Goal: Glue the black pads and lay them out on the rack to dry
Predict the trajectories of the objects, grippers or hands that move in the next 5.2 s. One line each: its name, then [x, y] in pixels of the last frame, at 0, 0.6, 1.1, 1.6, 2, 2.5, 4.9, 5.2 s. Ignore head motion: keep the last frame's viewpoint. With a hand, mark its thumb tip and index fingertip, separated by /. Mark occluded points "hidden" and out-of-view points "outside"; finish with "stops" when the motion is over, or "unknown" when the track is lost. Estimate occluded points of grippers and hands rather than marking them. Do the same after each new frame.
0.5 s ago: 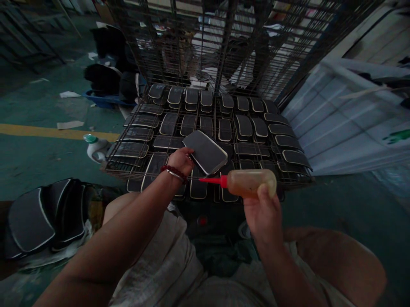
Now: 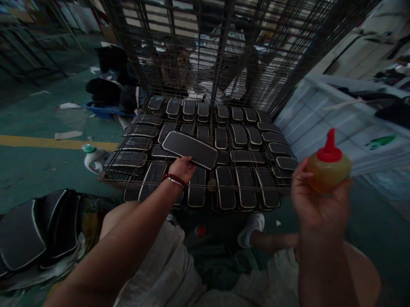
glue squeeze bottle with red nozzle: [329, 168] [225, 175] [267, 192] [270, 197] [342, 171] [339, 175] [277, 203] [270, 183]
black pad with white edging: [190, 149] [219, 154] [231, 176] [238, 187] [240, 194] [239, 192] [221, 176] [225, 176]
left hand: [192, 159]/[188, 156] [218, 163]/[219, 167] [204, 165]/[211, 170] [226, 198]/[231, 186] [222, 204]/[232, 191] [223, 202]/[232, 190] [216, 183]/[220, 172] [220, 185]/[223, 172]
right hand: [351, 176]/[325, 161] [239, 173]/[232, 168] [278, 178]/[262, 173] [281, 184]/[264, 180] [367, 169]/[355, 161] [361, 173]/[356, 164] [289, 207]/[296, 191] [282, 181]/[275, 178]

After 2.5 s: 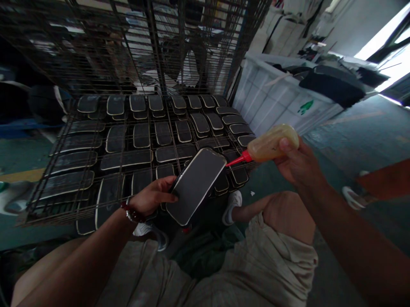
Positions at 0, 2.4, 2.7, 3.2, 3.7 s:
glue squeeze bottle with red nozzle: [271, 144] [227, 185] [223, 167] [214, 168] hidden
black pad with white edging: [196, 185] [176, 174] [180, 173] stops
left hand: [180, 201]/[189, 185] [171, 183]/[175, 169] [175, 184]/[178, 169] [176, 187]/[179, 173] [176, 186]/[178, 172]
right hand: [283, 139]/[281, 131] [236, 186]/[242, 169] [232, 162]/[228, 160] [222, 166]/[230, 149] unknown

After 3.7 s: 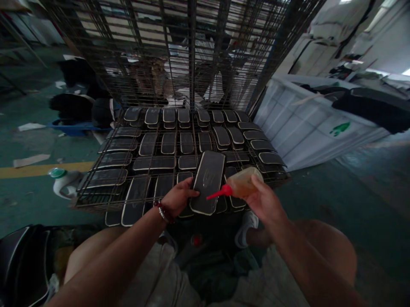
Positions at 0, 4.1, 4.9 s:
black pad with white edging: [208, 182] [206, 137] [206, 137]
black pad with white edging: hidden [58, 186] [203, 214]
left hand: [202, 195]/[204, 182] [42, 196]/[40, 187] [191, 206]/[202, 197]

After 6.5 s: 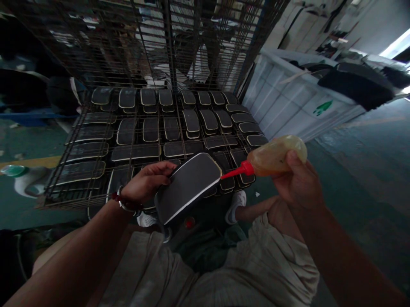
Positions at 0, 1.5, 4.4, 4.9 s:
glue squeeze bottle with red nozzle: [275, 157] [241, 184] [224, 201] [239, 198]
black pad with white edging: [189, 187] [183, 184] [196, 163] [208, 178]
left hand: [173, 183]/[179, 170] [172, 176]/[175, 166] [199, 177]/[194, 177] [216, 203]/[211, 198]
right hand: [290, 150]/[283, 145] [251, 185]/[255, 163] [237, 196]/[227, 188] [251, 190]/[241, 183]

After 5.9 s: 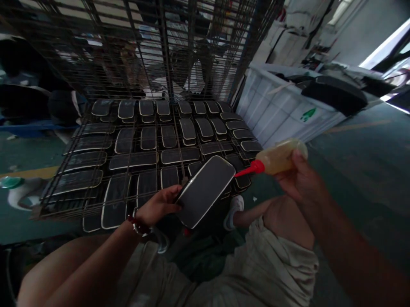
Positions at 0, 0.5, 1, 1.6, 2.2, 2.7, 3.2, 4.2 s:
glue squeeze bottle with red nozzle: [279, 158] [287, 156] [282, 162] [266, 178] [250, 196] [240, 213] hidden hidden
black pad with white edging: [205, 191] [208, 195] [207, 191] [205, 189] [197, 190] [190, 186] [185, 181] [193, 182]
left hand: [184, 211]/[190, 195] [186, 212]/[191, 196] [187, 209]/[191, 194] [186, 208]/[190, 192] [183, 203]/[186, 189] [180, 197]/[180, 186] [179, 193]/[179, 183] [185, 201]/[185, 185]
right hand: [294, 151]/[282, 147] [300, 152]/[297, 145] [296, 158]/[294, 154] [278, 176]/[278, 167] [260, 199]/[264, 178] [247, 224]/[258, 191] unknown

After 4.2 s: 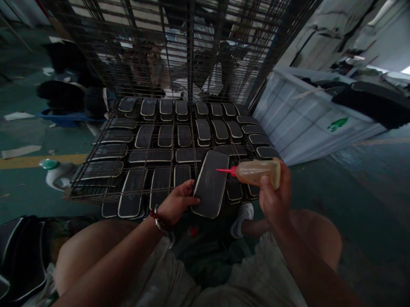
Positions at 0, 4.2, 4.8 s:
glue squeeze bottle with red nozzle: hidden [263, 167] [288, 148]
black pad with white edging: [211, 183] [185, 129] [185, 129]
black pad with white edging: hidden [49, 164] [206, 201]
left hand: [202, 202]/[202, 186] [64, 166]/[65, 161] [192, 192]/[201, 185]

